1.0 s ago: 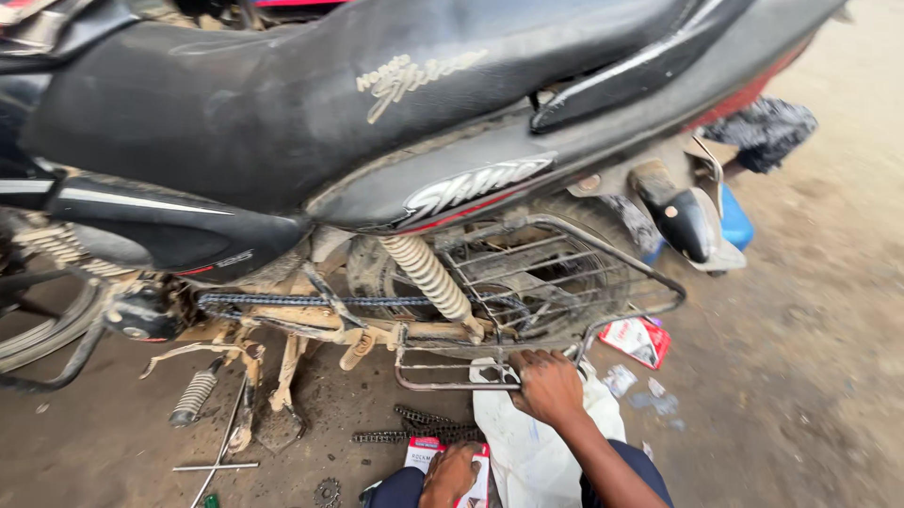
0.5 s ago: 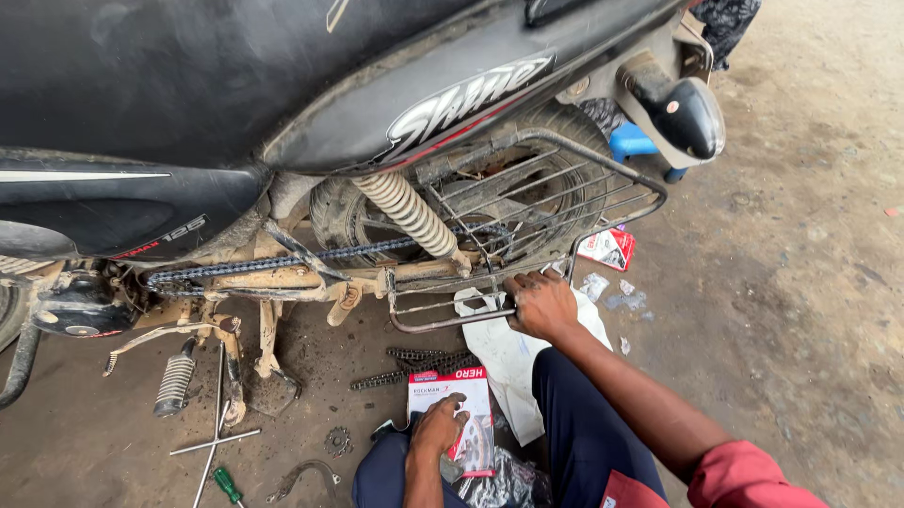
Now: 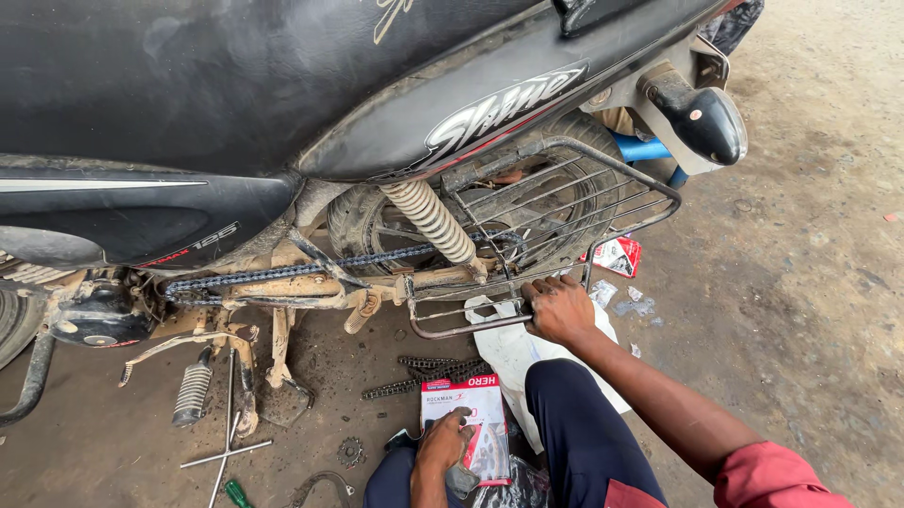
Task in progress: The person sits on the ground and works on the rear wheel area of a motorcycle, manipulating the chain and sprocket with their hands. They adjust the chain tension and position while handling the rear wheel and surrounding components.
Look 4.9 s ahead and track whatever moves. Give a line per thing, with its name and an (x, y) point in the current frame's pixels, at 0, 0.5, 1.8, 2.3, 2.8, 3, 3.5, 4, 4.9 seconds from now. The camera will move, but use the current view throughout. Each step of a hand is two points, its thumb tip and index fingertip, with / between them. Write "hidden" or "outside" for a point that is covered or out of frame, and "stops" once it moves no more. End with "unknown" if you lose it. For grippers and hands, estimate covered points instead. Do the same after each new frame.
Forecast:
left hand: (476, 423)/(470, 404) (487, 419)/(482, 399) (483, 418)/(478, 400) (482, 419)/(477, 400) (478, 424)/(473, 407) (478, 424)/(472, 407) (486, 419)/(478, 398) (477, 400)/(467, 378) (524, 406)/(514, 383)

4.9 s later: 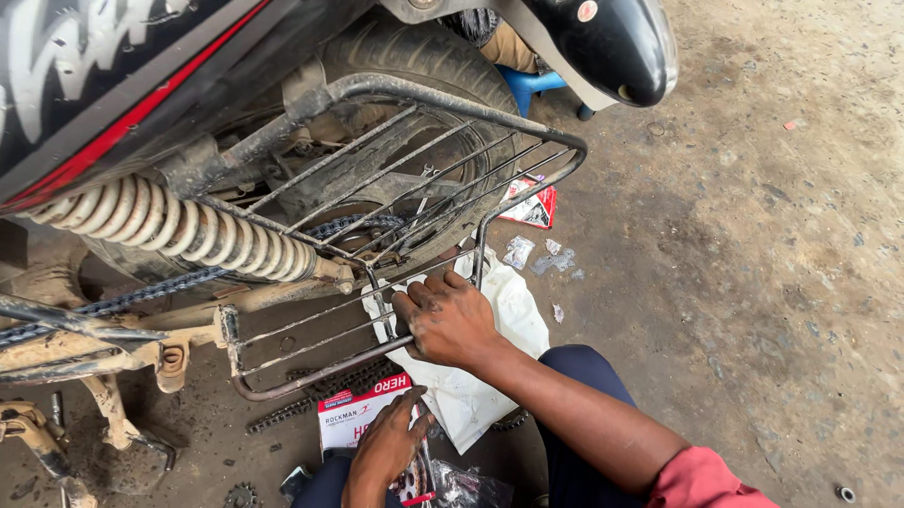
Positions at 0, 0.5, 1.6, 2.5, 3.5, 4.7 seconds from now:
left hand: (432, 414)/(419, 385) (463, 417)/(461, 397) (477, 426)/(476, 397) (471, 441)/(467, 401) (469, 440)/(465, 400) (477, 440)/(473, 407)

